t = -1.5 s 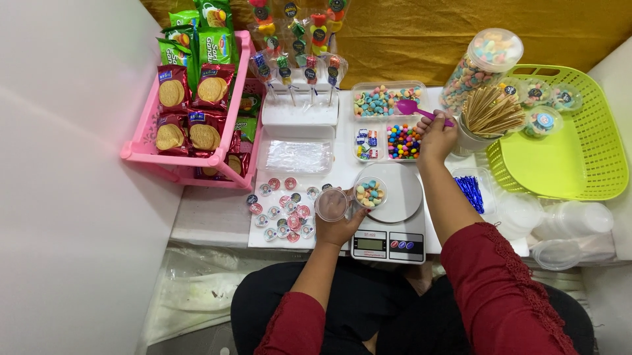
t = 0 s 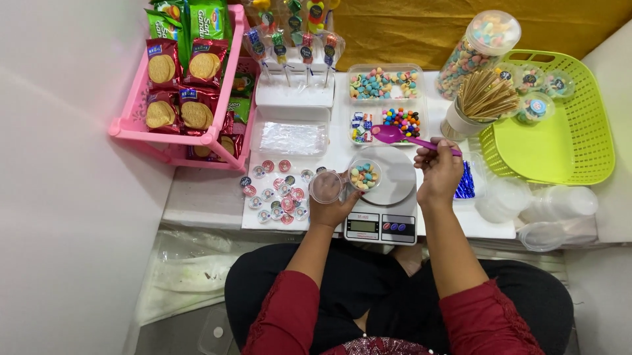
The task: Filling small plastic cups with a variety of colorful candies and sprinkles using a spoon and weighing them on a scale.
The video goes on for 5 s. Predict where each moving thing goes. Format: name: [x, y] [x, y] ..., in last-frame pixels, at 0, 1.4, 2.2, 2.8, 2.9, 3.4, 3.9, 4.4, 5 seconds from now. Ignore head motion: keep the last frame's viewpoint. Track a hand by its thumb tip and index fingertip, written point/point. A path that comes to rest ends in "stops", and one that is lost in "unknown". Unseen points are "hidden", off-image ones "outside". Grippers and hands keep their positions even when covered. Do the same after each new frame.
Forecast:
purple plastic spoon: [407, 139] [389, 179] [406, 89] [413, 95] [415, 96] [414, 124] [403, 177] [396, 183] [420, 101]
right hand: [445, 143]/[437, 140] [416, 180]/[405, 181] [426, 88]/[419, 86] [438, 100]/[434, 95] [441, 102]/[436, 98] [448, 132]/[440, 128] [432, 169]/[423, 171] [420, 177]/[411, 179] [438, 100]/[431, 98]

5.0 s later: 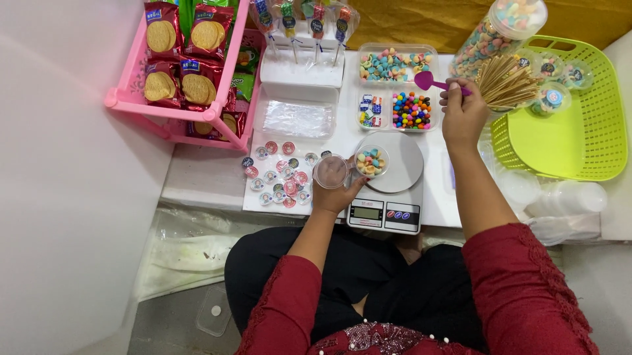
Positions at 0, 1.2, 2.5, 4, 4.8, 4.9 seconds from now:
purple plastic spoon: [437, 85] [431, 84] [404, 166] [424, 78] [434, 86] [435, 96]
right hand: [457, 85]/[449, 82] [456, 93]/[452, 87] [426, 169]/[414, 171] [449, 83]/[444, 78] [465, 99]/[459, 92] [469, 108]/[462, 102]

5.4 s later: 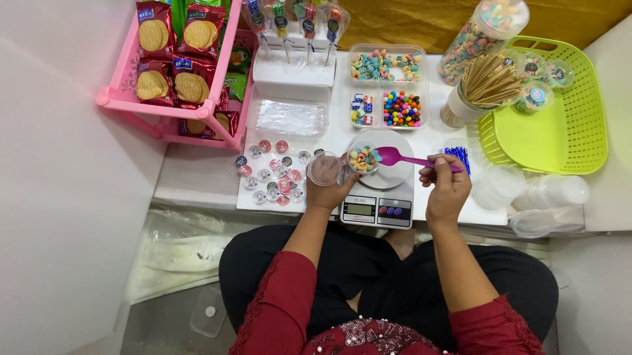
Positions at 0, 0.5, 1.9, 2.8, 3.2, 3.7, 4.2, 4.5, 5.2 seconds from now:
purple plastic spoon: [411, 160] [400, 167] [408, 71] [397, 75] [405, 75] [411, 102] [410, 151] [404, 156] [405, 156]
right hand: [441, 159]/[431, 159] [416, 173]/[407, 174] [420, 76]/[415, 72] [420, 80]/[415, 75] [429, 84]/[423, 77] [446, 111]/[436, 106] [443, 143]/[433, 146] [427, 151]/[415, 155] [433, 153]/[420, 157]

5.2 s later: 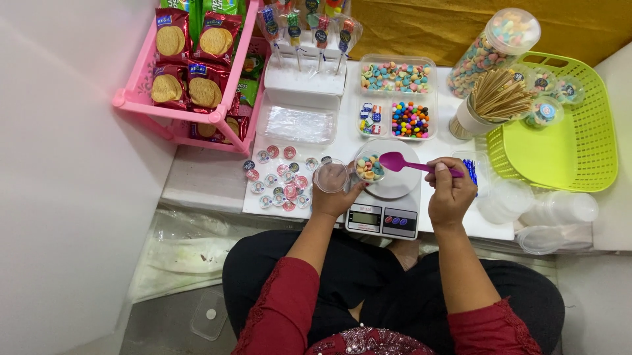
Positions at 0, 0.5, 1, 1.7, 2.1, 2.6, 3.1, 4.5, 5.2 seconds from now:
purple plastic spoon: [414, 166] [429, 90] [404, 78] [417, 95] [411, 151] [396, 168] [391, 166] [398, 77] [402, 87]
right hand: [442, 164]/[429, 167] [447, 92]/[441, 90] [421, 79]/[415, 76] [449, 101]/[442, 96] [446, 150]/[436, 149] [413, 174]/[404, 175] [408, 172]/[398, 173] [417, 75]/[409, 74] [427, 94]/[421, 88]

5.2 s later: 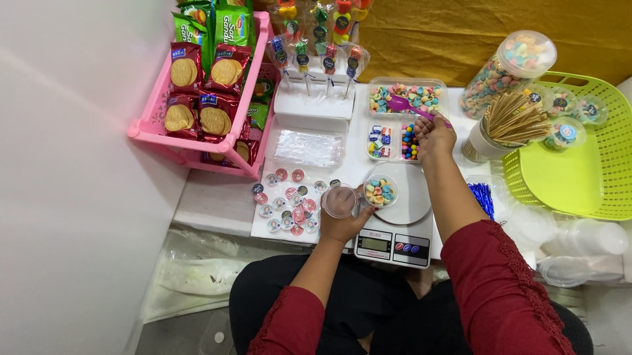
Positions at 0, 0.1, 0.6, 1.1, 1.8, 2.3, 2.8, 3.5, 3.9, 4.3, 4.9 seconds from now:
purple plastic spoon: [416, 110] [416, 109] [424, 155] [413, 199] [417, 189] [427, 116] [419, 117] stops
small clear plastic cup of candies: [380, 191] [380, 191] [380, 192] [378, 195] [381, 197] [380, 192] [381, 193] [402, 206] [408, 214] stops
round clear plastic lid: [340, 201] [339, 202] [340, 202] [340, 203] [342, 203] [341, 202] [342, 203] [357, 201] [363, 193] stops
left hand: [376, 208]/[365, 186] [376, 208]/[365, 187] [376, 209]/[365, 188] [377, 211]/[367, 189] [379, 211]/[368, 189] [378, 209]/[367, 183] [379, 212]/[366, 184] [383, 220]/[376, 187] [385, 219]/[378, 187] [382, 218]/[376, 190] [367, 208]/[371, 185]
right hand: [441, 117]/[435, 111] [443, 117]/[436, 111] [464, 152]/[454, 151] [439, 192]/[427, 194] [450, 182]/[439, 185] [444, 127]/[450, 116] [436, 149]/[440, 133] [389, 224]/[411, 184] [398, 232]/[422, 194] [363, 263]/[364, 250] [363, 249]/[358, 239]

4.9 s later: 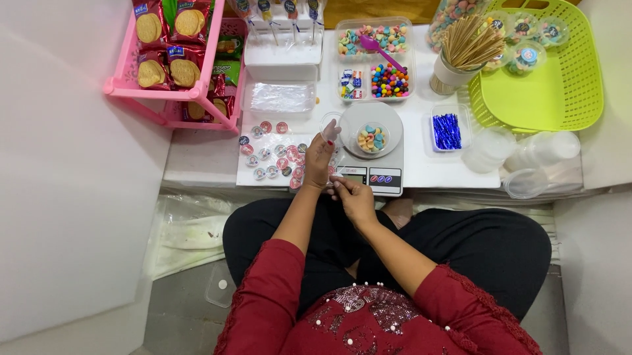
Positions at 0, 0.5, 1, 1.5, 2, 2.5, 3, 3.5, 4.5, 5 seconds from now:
round clear plastic lid: [330, 132] [330, 126] [343, 126] [369, 137] [372, 147] stops
left hand: [333, 141]/[336, 122] [327, 130]/[331, 119] [353, 142]/[346, 128] [375, 156]/[368, 130] [375, 163]/[366, 131] [378, 163]/[360, 129] [369, 157]/[359, 128] [369, 158]/[362, 126] [364, 158]/[360, 128] [361, 159]/[361, 131]
right hand: [336, 184]/[331, 177] [338, 186]/[335, 179] [334, 188]/[330, 190] [389, 136]/[390, 128] [379, 148]/[385, 136] [380, 145]/[384, 137] [379, 145]/[383, 137] [381, 142]/[381, 137] [382, 134]/[379, 137] [381, 136]/[378, 138]

